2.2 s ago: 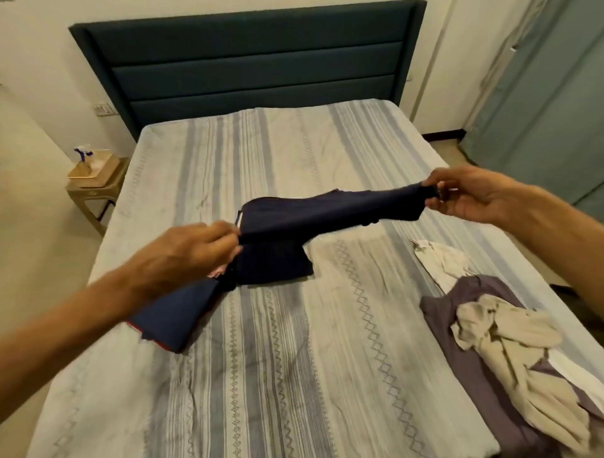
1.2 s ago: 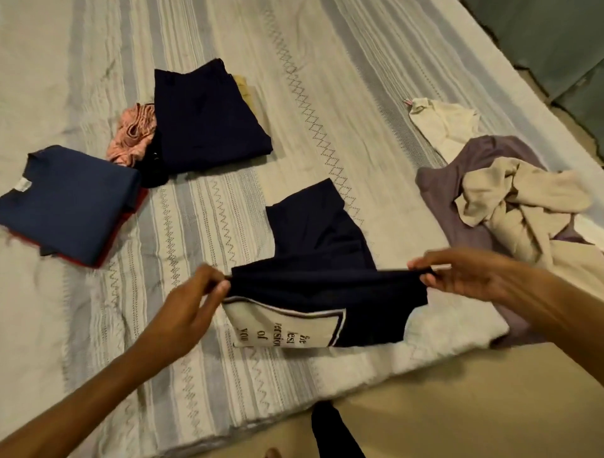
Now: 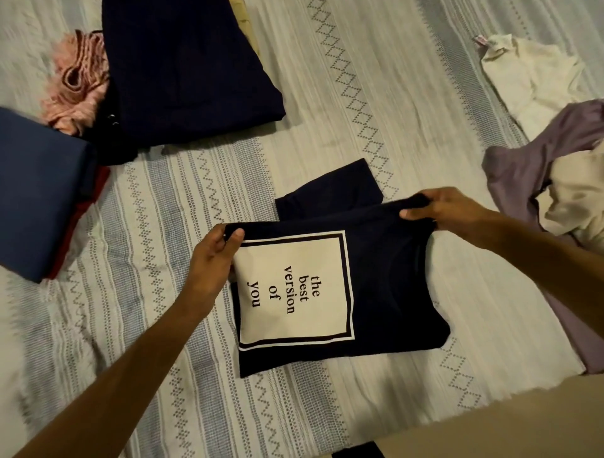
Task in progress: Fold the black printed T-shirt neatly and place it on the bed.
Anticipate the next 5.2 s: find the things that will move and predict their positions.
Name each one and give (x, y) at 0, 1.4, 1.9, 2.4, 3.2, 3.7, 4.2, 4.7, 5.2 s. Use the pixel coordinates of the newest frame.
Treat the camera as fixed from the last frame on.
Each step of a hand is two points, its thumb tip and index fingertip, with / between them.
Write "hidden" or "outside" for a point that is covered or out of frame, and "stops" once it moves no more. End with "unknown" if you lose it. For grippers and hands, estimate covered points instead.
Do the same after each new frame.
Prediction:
black printed T-shirt: (332, 286) (325, 289) (323, 345) (326, 343) (326, 340) (329, 347) (328, 347) (322, 340) (322, 347)
left hand: (240, 231)/(246, 231) (253, 379)/(253, 360) (258, 306)/(251, 290) (280, 282)/(259, 255) (295, 250)/(286, 247) (303, 275)/(313, 256) (317, 304)/(352, 285) (246, 312)/(272, 293) (279, 338)/(270, 329)
right hand: (400, 215)/(399, 209) (275, 362)/(288, 351) (357, 403)/(386, 400) (324, 280)/(287, 250) (374, 365)/(368, 360) (374, 350)/(369, 344) (374, 314)/(366, 302) (331, 259)/(328, 227) (374, 286)/(412, 269)

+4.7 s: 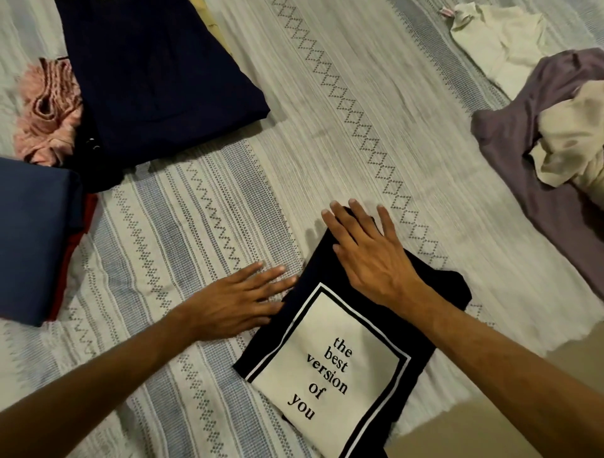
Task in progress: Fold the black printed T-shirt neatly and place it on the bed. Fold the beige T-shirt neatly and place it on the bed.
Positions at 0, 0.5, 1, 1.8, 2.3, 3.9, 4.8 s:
black printed T-shirt: (349, 330) (354, 335) (359, 338) outside outside (40, 227) (40, 227)
beige T-shirt: (573, 140) (573, 140) (573, 140) (573, 140) (573, 140) (573, 140) outside
left hand: (265, 317)/(288, 293) (307, 335)/(293, 329) (323, 324)/(321, 306) outside outside (236, 286)/(239, 283) outside/(565, 138)
right hand: (343, 248)/(333, 216) (392, 266)/(426, 242) (369, 367)/(380, 354) outside outside (278, 244)/(278, 243) (589, 255)/(593, 251)

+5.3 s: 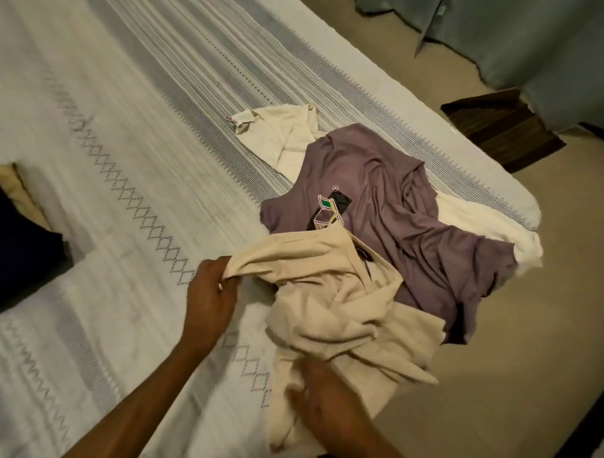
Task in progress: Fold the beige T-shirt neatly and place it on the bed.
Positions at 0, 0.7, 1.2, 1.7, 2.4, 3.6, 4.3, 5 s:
beige T-shirt: (340, 316) outside outside hidden hidden hidden hidden hidden
left hand: (228, 274)/(238, 269) outside (206, 446)/(197, 412) unknown
right hand: (281, 395)/(287, 371) outside/(259, 455) (282, 398)/(298, 394) unknown

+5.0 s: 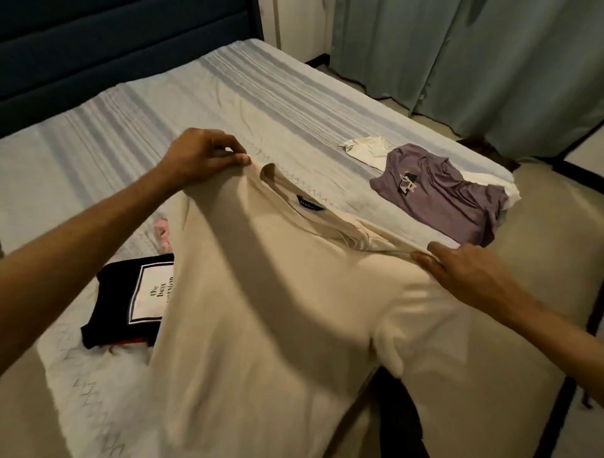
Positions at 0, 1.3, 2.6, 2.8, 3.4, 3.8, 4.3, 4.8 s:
beige T-shirt: (283, 316) (361, 272) (354, 271) (353, 276) (350, 275) (349, 279) (345, 287) (345, 287)
left hand: (252, 159)/(246, 157) (339, 280)/(322, 269) (262, 313)/(254, 319) (246, 304)/(239, 311) (239, 317)/(241, 323) (290, 340)/(283, 357) (285, 355)/(287, 366) (298, 255)/(297, 258)
right hand: (419, 257)/(438, 264) (477, 258)/(490, 261) (362, 376)/(362, 372) (358, 386)/(360, 383) (350, 400)/(353, 383) (353, 411)/(357, 420) (367, 409)/(373, 402) (342, 225)/(342, 229)

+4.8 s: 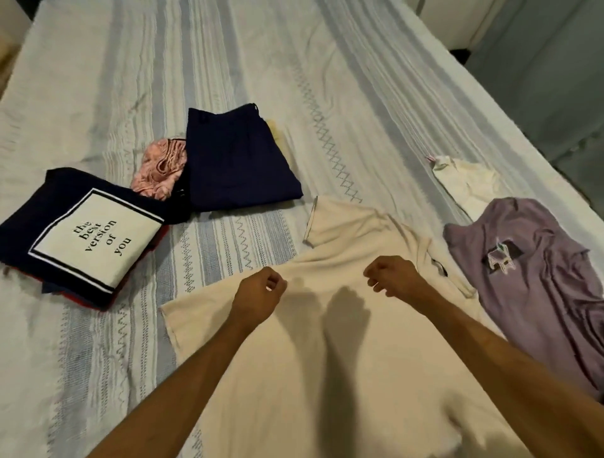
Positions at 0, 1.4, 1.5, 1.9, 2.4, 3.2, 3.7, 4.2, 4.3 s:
beige T-shirt: (335, 354) (335, 354) (335, 354) (337, 347) (346, 349) (317, 371) (303, 355) (245, 321) (240, 308)
left hand: (284, 283)/(280, 285) (316, 206)/(316, 208) (321, 228)/(320, 231) (309, 297)/(293, 292) (312, 289)/(305, 292) (266, 365)/(265, 364) (297, 406)/(274, 394) outside outside
right hand: (370, 274)/(367, 279) (378, 184)/(382, 186) (393, 205)/(398, 204) (411, 239)/(425, 244) (408, 232)/(418, 237) (220, 328)/(186, 331) (195, 354)/(194, 353) (249, 228)/(251, 228) (269, 219)/(281, 223)

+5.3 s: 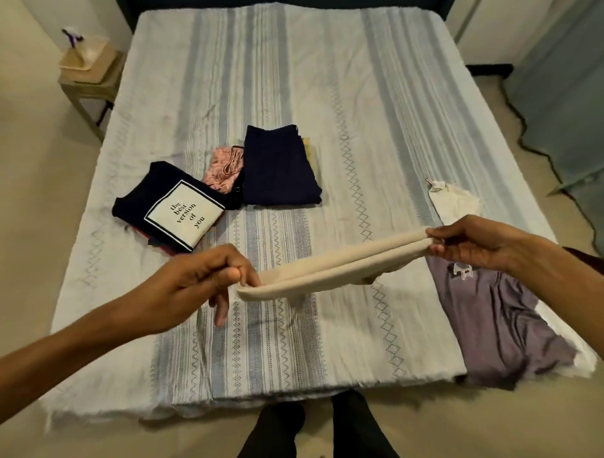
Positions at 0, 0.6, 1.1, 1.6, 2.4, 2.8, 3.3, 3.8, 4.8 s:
beige T-shirt: (340, 266) (402, 266) (396, 182) (397, 171) (353, 323) (343, 305) (343, 295) (343, 298) (342, 291)
left hand: (246, 273)/(256, 289) (317, 270)/(308, 261) (328, 151)/(321, 148) (321, 206)/(320, 197) (306, 328)/(305, 323) (298, 278)/(292, 270) (299, 263)/(295, 261) (300, 274)/(294, 288) (304, 257)/(304, 255)
right hand: (429, 235)/(426, 237) (491, 201)/(485, 199) (477, 146)/(474, 149) (470, 177)/(470, 176) (413, 326)/(415, 324) (382, 272)/(381, 273) (388, 259)/(391, 258) (417, 294)/(417, 292) (387, 256)/(390, 255)

